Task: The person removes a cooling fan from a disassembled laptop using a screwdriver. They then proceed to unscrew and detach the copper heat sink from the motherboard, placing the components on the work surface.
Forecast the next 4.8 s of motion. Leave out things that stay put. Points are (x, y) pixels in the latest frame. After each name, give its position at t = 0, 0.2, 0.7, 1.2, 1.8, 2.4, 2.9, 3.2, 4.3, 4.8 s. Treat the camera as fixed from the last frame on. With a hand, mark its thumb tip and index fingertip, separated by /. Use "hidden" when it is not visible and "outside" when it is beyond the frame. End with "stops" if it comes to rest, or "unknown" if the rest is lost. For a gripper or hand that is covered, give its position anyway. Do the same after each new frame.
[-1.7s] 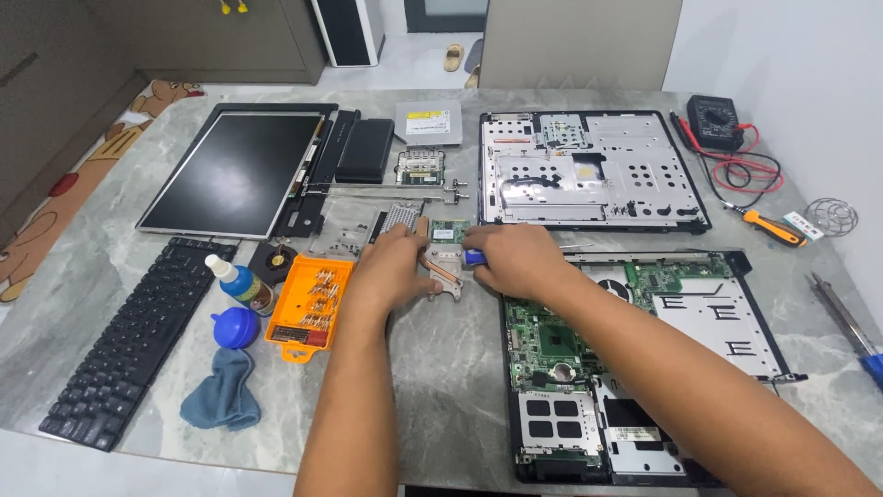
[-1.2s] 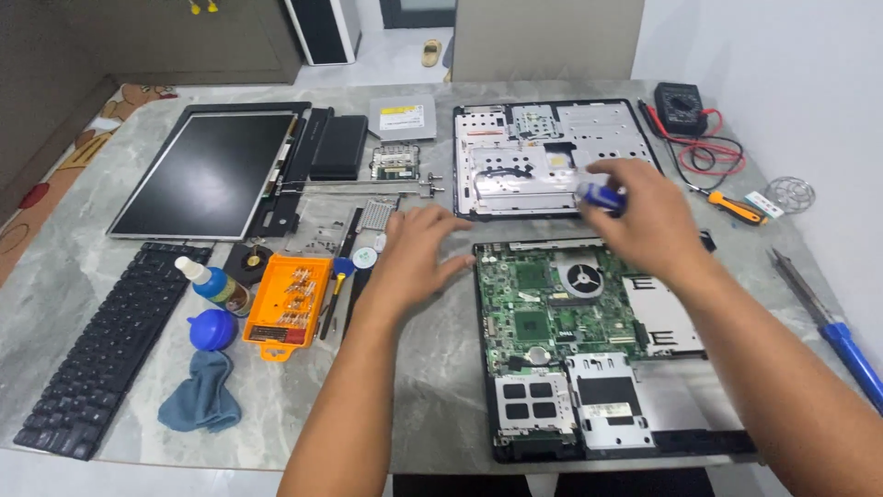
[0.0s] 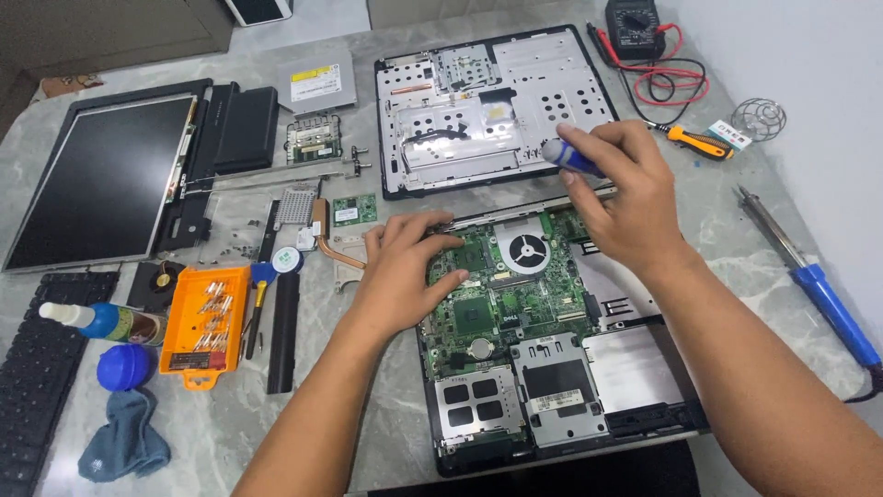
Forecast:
blue screwdriver: (571, 157) (581, 170) (566, 142) (555, 154) (514, 188) (526, 190) (491, 225) (491, 223) (490, 227) (492, 231)
metal screwdriver shaft: hidden hidden (499, 201) (488, 218) (458, 226) (384, 208) (389, 211) (390, 209) (394, 215) (400, 219)
left hand: (461, 275)/(460, 249) (460, 274)/(459, 249) (459, 275)/(460, 249) (466, 266)/(462, 230) (445, 244)/(457, 245) (390, 213)/(391, 206) (394, 209)/(392, 202) (390, 207)/(388, 200) (408, 214)/(404, 209) (411, 217)/(410, 214)
right hand: (568, 169)/(564, 132) (561, 179)/(588, 134) (570, 128)/(603, 111) (549, 155)/(593, 111) (513, 185)/(557, 142) (516, 195)/(558, 175) (480, 237)/(506, 227) (483, 238)/(506, 228) (481, 235)/(497, 230) (479, 239)/(490, 231)

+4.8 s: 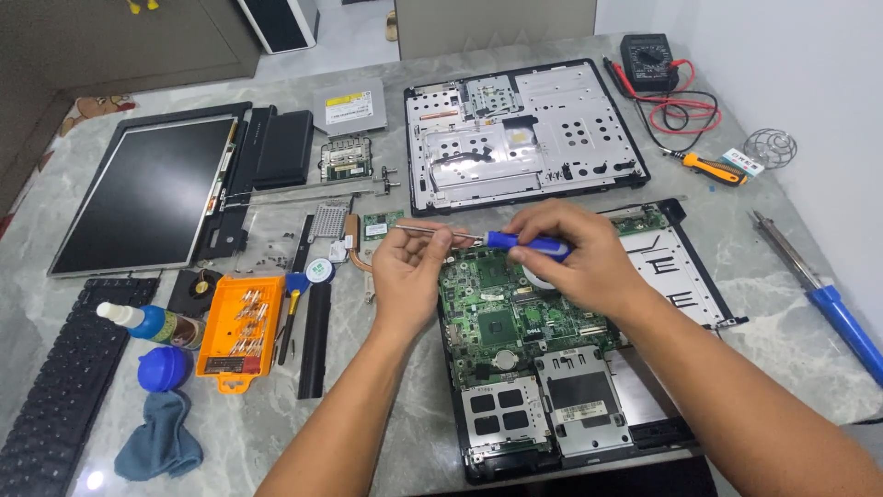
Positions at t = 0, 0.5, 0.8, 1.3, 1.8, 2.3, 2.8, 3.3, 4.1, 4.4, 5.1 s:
blue screwdriver: (524, 244) (521, 250) (525, 246) (523, 253) (522, 247) (535, 248) (565, 197) (543, 204) (524, 211) stops
metal screwdriver shaft: (436, 232) (437, 235) (437, 233) (445, 242) (448, 237) (461, 242) (520, 247) (519, 252) stops
left hand: (447, 230)/(445, 228) (449, 231)/(447, 229) (451, 235)/(447, 221) (416, 228)/(453, 238) (435, 228)/(449, 230) (454, 232)/(462, 237) (489, 275)/(485, 253) (491, 288)/(484, 259) stops
right hand: (512, 252)/(523, 244) (507, 259)/(518, 255) (504, 250)/(506, 229) (506, 256)/(506, 245) (503, 248)/(505, 234) (515, 254)/(520, 235) (558, 203)/(588, 142) (539, 215)/(557, 150) (510, 215)/(521, 173) (513, 212)/(514, 173) (525, 212)/(513, 172)

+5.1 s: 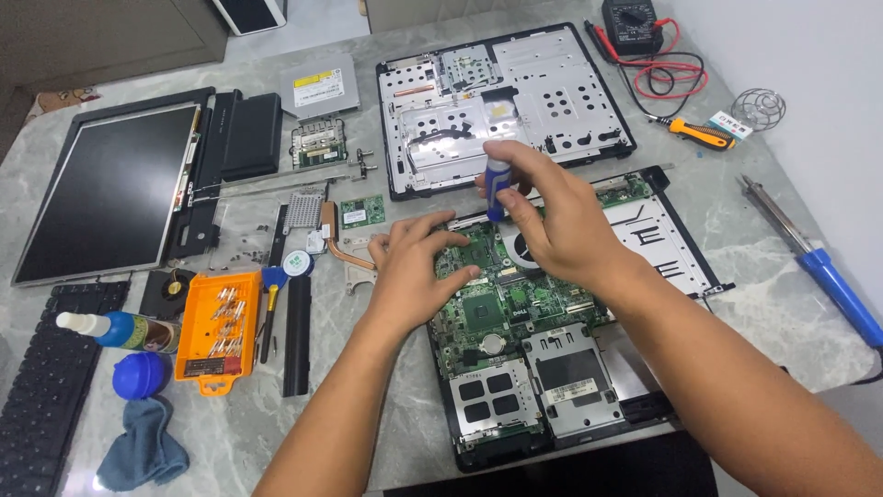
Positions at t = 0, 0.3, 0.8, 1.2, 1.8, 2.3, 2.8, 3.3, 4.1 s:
green CPU chip: (473, 254) (473, 254) (473, 254) (473, 254) (473, 254) (473, 254) (473, 254) (473, 254) (401, 204)
left hand: (473, 272)/(467, 246) (472, 271)/(466, 247) (473, 270)/(466, 245) (480, 269)/(472, 246) (478, 269)/(471, 247) (479, 268)/(472, 244) (478, 267)/(471, 247) (477, 268)/(472, 245) (393, 206)/(413, 181)
right hand: (503, 190)/(489, 147) (510, 192)/(497, 145) (513, 192)/(497, 144) (514, 191)/(497, 144) (514, 195)/(492, 151) (502, 203)/(498, 143) (506, 197)/(505, 131) stops

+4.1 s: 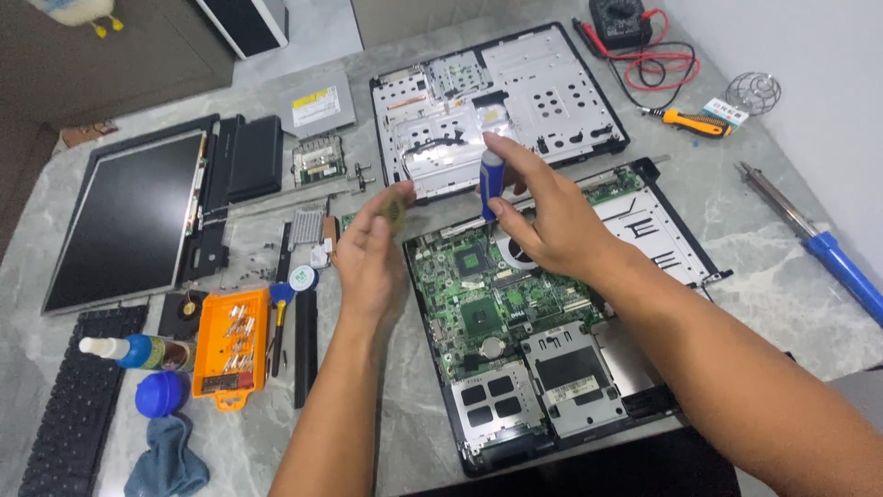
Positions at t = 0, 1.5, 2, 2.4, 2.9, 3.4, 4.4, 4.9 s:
blue screwdriver: (491, 185) (525, 235) (523, 239) (521, 221) (524, 214) (509, 224) hidden hidden
green CPU chip: (392, 214) (464, 226) (464, 233) (427, 212) (522, 266) (607, 345) (678, 318) (683, 324)
left hand: (384, 217)/(404, 190) (460, 255)/(454, 205) (469, 255)/(458, 212) (407, 218)/(437, 198) (522, 288)/(533, 231) (647, 380)/(565, 315) (658, 410)/(654, 221) (657, 383)/(685, 249)
right hand: (497, 199)/(491, 134) (478, 242)/(475, 200) (476, 252)/(473, 214) (484, 226)/(487, 180) (503, 230)/(488, 194) (489, 229)/(486, 202) (483, 275)/(478, 264) (508, 218)/(499, 228)

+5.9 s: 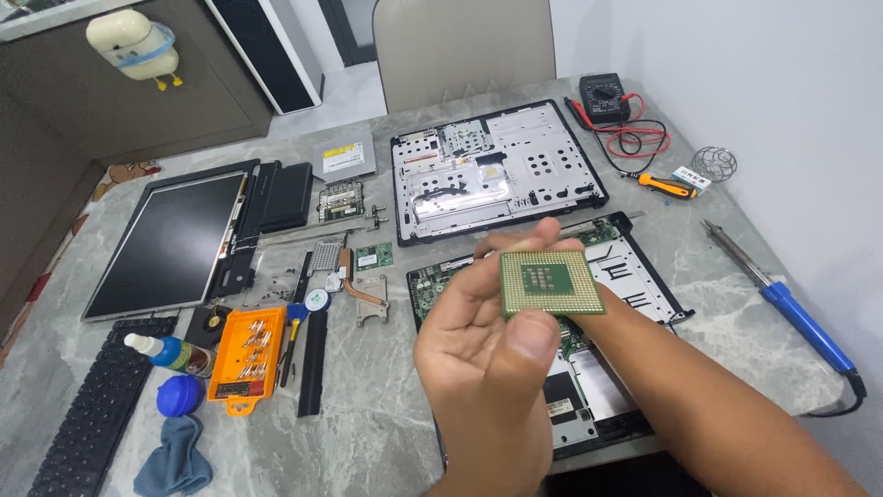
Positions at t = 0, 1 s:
green CPU chip: (549, 280) (540, 298)
left hand: (547, 319)/(535, 254) (564, 326)/(503, 288)

